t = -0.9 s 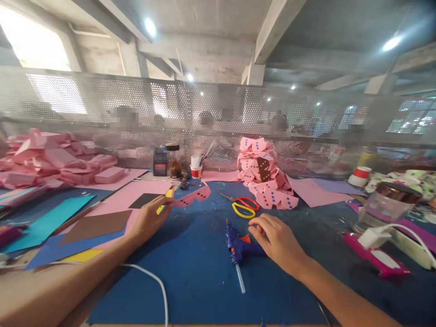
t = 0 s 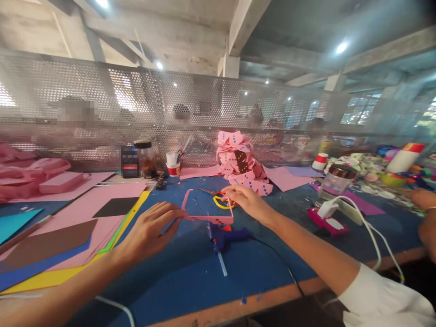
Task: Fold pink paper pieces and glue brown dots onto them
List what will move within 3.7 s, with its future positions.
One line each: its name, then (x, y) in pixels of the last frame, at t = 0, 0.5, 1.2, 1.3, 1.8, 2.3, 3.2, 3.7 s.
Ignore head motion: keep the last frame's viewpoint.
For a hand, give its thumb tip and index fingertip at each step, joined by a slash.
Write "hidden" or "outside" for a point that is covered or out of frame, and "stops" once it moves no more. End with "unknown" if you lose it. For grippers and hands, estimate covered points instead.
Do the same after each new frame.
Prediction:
pink paper glasses with brown dots: (208, 219) (209, 223) (195, 209) (189, 202) (183, 206) stops
left hand: (178, 221)/(188, 216) (181, 223)/(189, 219) (170, 208)/(174, 207) (165, 204)/(169, 202) (163, 206)/(167, 207) (162, 205)/(167, 201) stops
right hand: (227, 192)/(222, 194) (225, 200)/(223, 203) (227, 197)/(224, 199) (227, 199)/(225, 199) (224, 206)/(222, 206) (225, 207)/(223, 207) (223, 202)/(222, 203) (200, 197)/(196, 197)

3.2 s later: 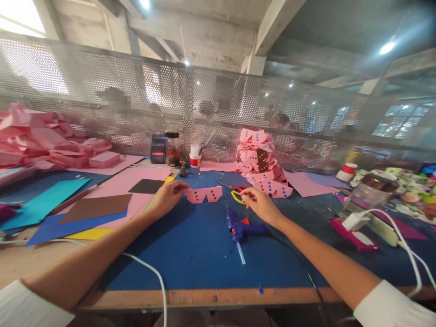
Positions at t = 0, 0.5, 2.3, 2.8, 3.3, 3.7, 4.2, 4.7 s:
pink paper glasses with brown dots: (204, 194) (203, 195) hidden (266, 183) stops
right hand: (244, 196)/(241, 197) (220, 188)/(216, 188) unknown

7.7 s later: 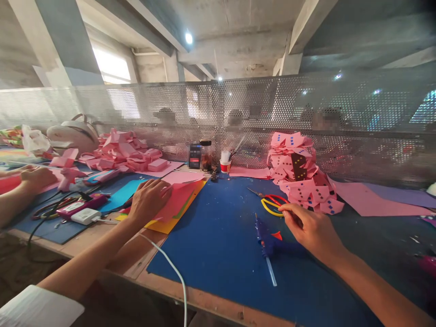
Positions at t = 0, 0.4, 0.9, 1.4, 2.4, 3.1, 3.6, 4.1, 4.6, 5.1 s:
blue hot glue gun: (267, 241) (267, 241) (267, 241) (267, 241) (267, 241) (295, 232) (353, 232) (361, 237) stops
large pink paper sheet: (176, 197) (172, 197) (169, 179) (161, 155) (207, 225) (201, 227) (202, 226) (202, 225) (206, 224) (208, 225)
left hand: (171, 187)/(170, 188) (171, 175)/(169, 176) (163, 155)/(157, 158) (133, 121)/(131, 124) (202, 263)/(210, 254) (201, 267)/(204, 250) unknown
right hand: (287, 214)/(282, 211) (287, 213)/(281, 211) (288, 215)/(281, 211) (288, 215)/(282, 211) (287, 229)/(284, 230) (314, 247)/(314, 239) (370, 249)/(378, 247) (377, 249)/(381, 235) (271, 243)/(258, 220) (253, 230)/(250, 231)

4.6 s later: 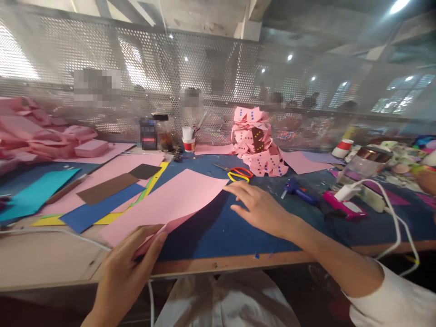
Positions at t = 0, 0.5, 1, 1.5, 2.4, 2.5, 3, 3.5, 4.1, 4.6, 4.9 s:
large pink paper sheet: (172, 204) (174, 205) (173, 204) (179, 207) (191, 204) (190, 205) (193, 207) (195, 210) (193, 211) (199, 215) (195, 221)
left hand: (164, 239)/(164, 231) (169, 243)/(171, 235) (171, 255)/(162, 226) (169, 241)/(172, 240) (187, 234)/(188, 236) (181, 240)/(181, 236) (178, 250)/(180, 245) (170, 253)/(176, 247) (157, 250)/(162, 241) (141, 259)/(144, 246) (138, 275)/(140, 261)
right hand: (236, 206)/(224, 189) (220, 200)/(218, 201) (225, 198)/(221, 200) (223, 210)/(219, 206) (214, 228)/(218, 230) (214, 229)/(217, 229) (212, 238)/(214, 240) unknown

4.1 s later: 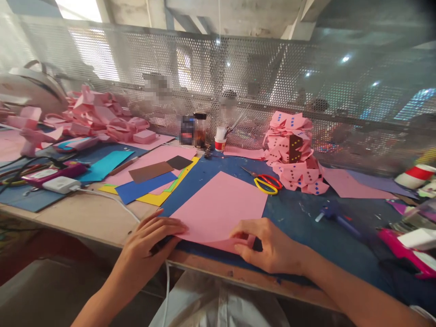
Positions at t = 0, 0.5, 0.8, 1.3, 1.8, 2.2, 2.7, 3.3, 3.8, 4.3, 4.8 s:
large pink paper sheet: (218, 209) (223, 215) (218, 219) (220, 219) (221, 208) (220, 204) (224, 200) (226, 197) stops
left hand: (180, 237)/(186, 230) (167, 241)/(171, 230) (162, 254)/(166, 242) (199, 251)/(202, 249) (211, 226)/(210, 212) (228, 265)/(248, 242) (236, 255)/(249, 228) (240, 257)/(245, 223) (241, 254)/(245, 221) (239, 252)/(246, 218) (238, 247)/(245, 218)
right hand: (238, 246)/(234, 244) (251, 253)/(256, 262) (260, 269)/(254, 271) (261, 267)/(257, 250) (267, 254)/(266, 258) (269, 246)/(269, 254) (279, 250)/(278, 255) (280, 249)/(281, 253) (280, 247)/(283, 250) (283, 245)/(285, 250) (290, 248)/(286, 250)

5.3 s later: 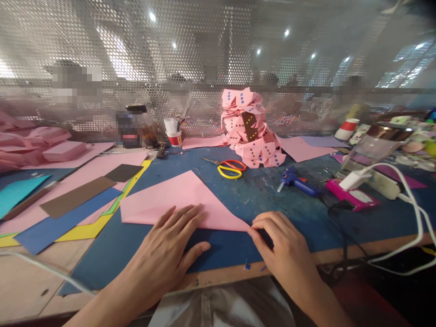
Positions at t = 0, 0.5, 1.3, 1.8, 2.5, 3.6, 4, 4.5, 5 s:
right hand: (256, 229)/(254, 234) (264, 228)/(256, 224) (256, 232)/(252, 233) (254, 232)/(250, 233) (254, 233)/(251, 231) (258, 233)/(256, 237) (259, 233)/(257, 238) (263, 229)/(250, 221) (259, 235)/(246, 232)

